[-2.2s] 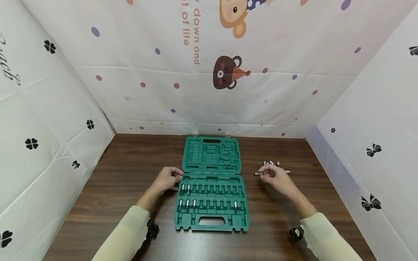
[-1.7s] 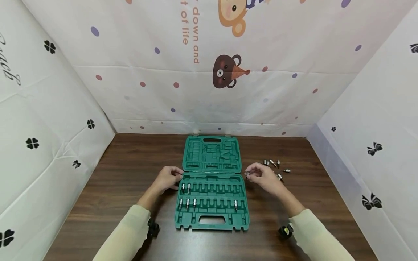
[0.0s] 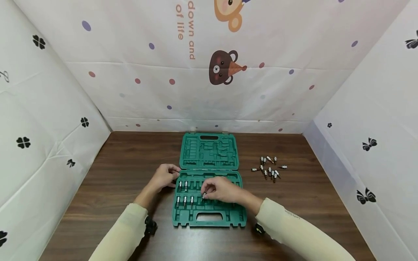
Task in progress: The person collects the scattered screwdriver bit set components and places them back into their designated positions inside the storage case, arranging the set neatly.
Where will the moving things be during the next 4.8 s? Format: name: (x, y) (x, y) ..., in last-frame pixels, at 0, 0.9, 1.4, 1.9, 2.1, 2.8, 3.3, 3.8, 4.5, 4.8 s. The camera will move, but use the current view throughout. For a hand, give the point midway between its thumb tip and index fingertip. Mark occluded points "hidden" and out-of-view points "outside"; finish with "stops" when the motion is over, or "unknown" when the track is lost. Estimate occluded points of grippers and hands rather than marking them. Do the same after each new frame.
silver socket screwdriver bit: (204, 195) (199, 199) stops

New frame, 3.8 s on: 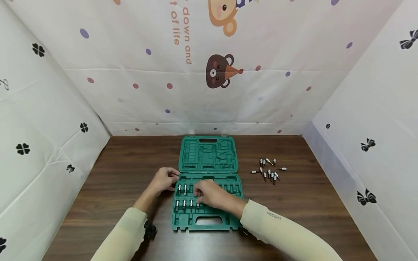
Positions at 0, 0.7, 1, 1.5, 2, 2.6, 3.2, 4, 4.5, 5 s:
right hand: (196, 203) (200, 203) (206, 200) (219, 194) (232, 189) (249, 180) (272, 175) (278, 176) stops

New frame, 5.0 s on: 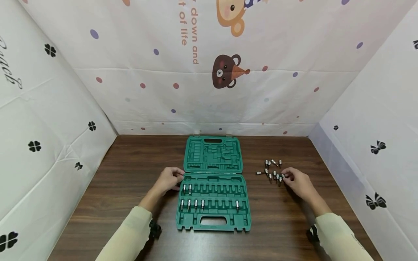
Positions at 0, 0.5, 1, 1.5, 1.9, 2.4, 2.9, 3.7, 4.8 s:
silver socket screwdriver bit: (283, 176) (284, 176) (283, 174) (277, 173) (267, 173) (251, 178) (235, 182) (215, 194) (209, 203)
right hand: (286, 178) (287, 178) (287, 176) (279, 175) (269, 175) (251, 179) (236, 184) (216, 196) (209, 206)

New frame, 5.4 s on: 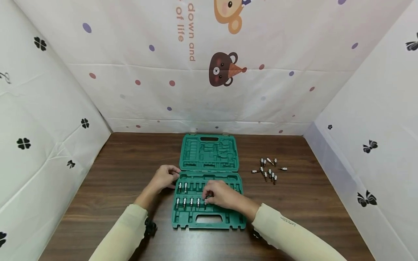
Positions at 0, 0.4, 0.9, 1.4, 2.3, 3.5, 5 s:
right hand: (204, 204) (204, 205) (202, 201) (202, 200) (206, 200) (245, 180) (276, 179)

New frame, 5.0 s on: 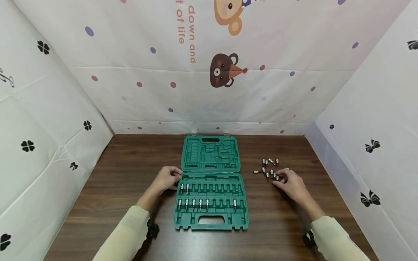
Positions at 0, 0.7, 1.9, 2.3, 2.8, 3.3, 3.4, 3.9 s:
silver socket screwdriver bit: (277, 178) (277, 179) (275, 175) (268, 174) (260, 176) (249, 180) (246, 180) (235, 185)
right hand: (278, 179) (279, 180) (278, 175) (270, 175) (260, 176) (249, 180) (247, 180) (235, 185)

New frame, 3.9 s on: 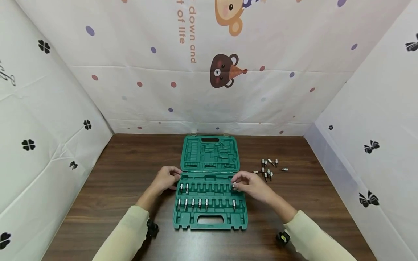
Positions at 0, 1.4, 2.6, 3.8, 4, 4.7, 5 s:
silver socket screwdriver bit: (234, 186) (214, 202) stops
right hand: (234, 185) (215, 204) (212, 202) (212, 201) (213, 200) (234, 190) (247, 184)

